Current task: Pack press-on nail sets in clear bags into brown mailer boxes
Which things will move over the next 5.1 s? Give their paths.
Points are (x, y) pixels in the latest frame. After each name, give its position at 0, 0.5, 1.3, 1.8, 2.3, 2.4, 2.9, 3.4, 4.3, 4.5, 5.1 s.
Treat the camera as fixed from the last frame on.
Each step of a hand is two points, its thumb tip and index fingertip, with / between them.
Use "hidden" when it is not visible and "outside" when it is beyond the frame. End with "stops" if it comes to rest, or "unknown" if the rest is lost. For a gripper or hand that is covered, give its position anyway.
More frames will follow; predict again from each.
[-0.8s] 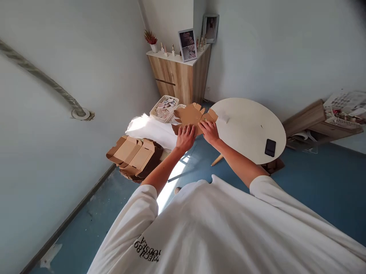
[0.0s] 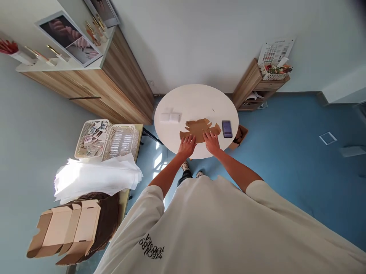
brown cardboard mailer box: (199, 131) (196, 125) stops
left hand: (195, 144)/(196, 136) (189, 139)/(190, 131) (191, 143)/(194, 136) (191, 139)/(192, 134) (191, 139)/(194, 131) (191, 139)/(194, 129) (191, 138)/(194, 127) (191, 137)/(193, 128) (182, 138)/(182, 129) (183, 137)/(183, 129) (183, 126)/(185, 127)
right hand: (206, 141)/(202, 133) (201, 139)/(199, 133) (201, 135)/(201, 129) (202, 128)/(200, 128) (205, 121)/(203, 121) (205, 121)/(203, 121) (207, 124)/(204, 124) (197, 133)/(196, 127) (196, 137)/(196, 129) stops

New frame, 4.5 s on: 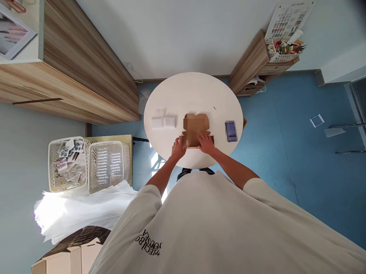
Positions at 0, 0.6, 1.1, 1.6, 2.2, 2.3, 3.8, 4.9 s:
left hand: (183, 148)/(181, 136) (182, 133)/(183, 133) (180, 139)/(184, 138) (180, 140)/(180, 137) (182, 145)/(182, 143) (183, 145)/(183, 143) (187, 149)/(186, 149) (191, 151)/(192, 136)
right hand: (198, 146)/(197, 135) (199, 146)/(197, 134) (199, 146)/(196, 134) (199, 147)/(196, 137) (199, 149)/(197, 138) (199, 150)/(196, 138) (198, 154)/(195, 141) (197, 148)/(195, 135)

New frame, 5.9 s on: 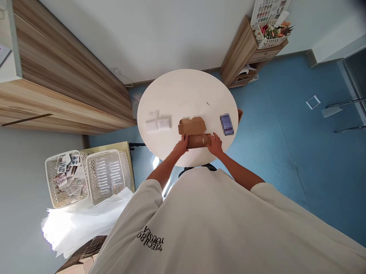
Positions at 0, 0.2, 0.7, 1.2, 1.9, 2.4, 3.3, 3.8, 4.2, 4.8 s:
press-on nail set in clear bag: (164, 123) (164, 123) (164, 123) (164, 123) (164, 123) (164, 123) (165, 123) (170, 127) (171, 132) (185, 136)
left hand: (188, 152)/(189, 135) (189, 152)/(189, 135) (190, 152)/(189, 135) (189, 152)/(189, 135) (189, 152)/(189, 135) (190, 152)/(189, 135) (165, 125)/(164, 120) (170, 131)/(169, 125) (169, 134)/(170, 130) (182, 136)/(182, 132)
right hand: (209, 144)/(208, 135) (209, 145)/(208, 135) (205, 142)/(203, 132) (202, 141)/(203, 142) (202, 140)/(203, 138) (198, 148)/(197, 134) (197, 147)/(197, 134) (198, 148)/(198, 133) stops

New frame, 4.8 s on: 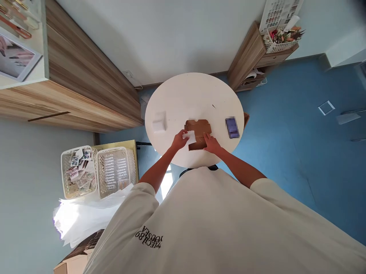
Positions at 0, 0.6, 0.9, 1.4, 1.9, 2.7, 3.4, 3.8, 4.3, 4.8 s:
press-on nail set in clear bag: (189, 137) (200, 142) stops
press-on nail set in clear bag: (159, 124) (159, 124) (159, 124) (159, 124) (159, 124) hidden (196, 142) stops
left hand: (186, 137)/(186, 133) (200, 144)/(199, 139) (197, 146)/(197, 140) (200, 150)/(202, 144) (176, 135)/(177, 133) unknown
right hand: (202, 148)/(202, 132) (203, 148)/(203, 131) (203, 148)/(202, 132) (203, 149)/(201, 136) (204, 150)/(202, 136) (203, 150)/(202, 135) (204, 150)/(202, 137) (203, 150)/(202, 134) (204, 150)/(202, 135) (208, 131)/(209, 125)

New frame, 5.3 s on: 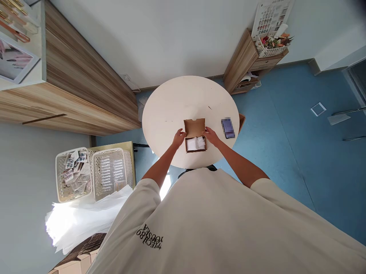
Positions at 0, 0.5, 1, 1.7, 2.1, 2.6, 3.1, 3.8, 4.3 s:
left hand: (186, 133)/(183, 129) (188, 130)/(186, 130) (187, 126)/(187, 126) (185, 147)/(186, 141) (187, 153)/(187, 142) (185, 145)/(186, 139) stops
right hand: (202, 132)/(202, 129) (202, 130)/(204, 127) (209, 123)/(204, 126) (203, 145)/(201, 140) (202, 148)/(201, 140) (202, 142)/(202, 135) (201, 140)/(201, 136) (203, 140)/(202, 139) (203, 140)/(202, 139)

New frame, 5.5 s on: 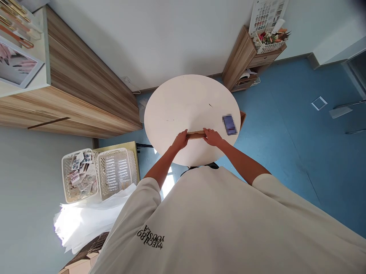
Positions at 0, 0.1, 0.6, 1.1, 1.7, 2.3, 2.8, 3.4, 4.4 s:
brown cardboard mailer box: (196, 135) (196, 135) (195, 134) (195, 134) (196, 135) (195, 132) (195, 135) (209, 125) (264, 113)
left hand: (187, 138)/(188, 130) (186, 138)/(189, 131) (185, 137)/(188, 133) (186, 137)/(189, 132) (187, 136)/(188, 131) (188, 139)/(188, 135) (188, 145)/(189, 139) (202, 136)/(203, 129) (257, 118)/(256, 110)
right hand: (204, 137)/(203, 130) (204, 137)/(203, 130) (204, 137)/(204, 131) (204, 137)/(204, 130) (204, 140)/(204, 128) (201, 140)/(203, 133) (203, 144)/(202, 136) (215, 136)/(216, 127) (268, 124)/(266, 120)

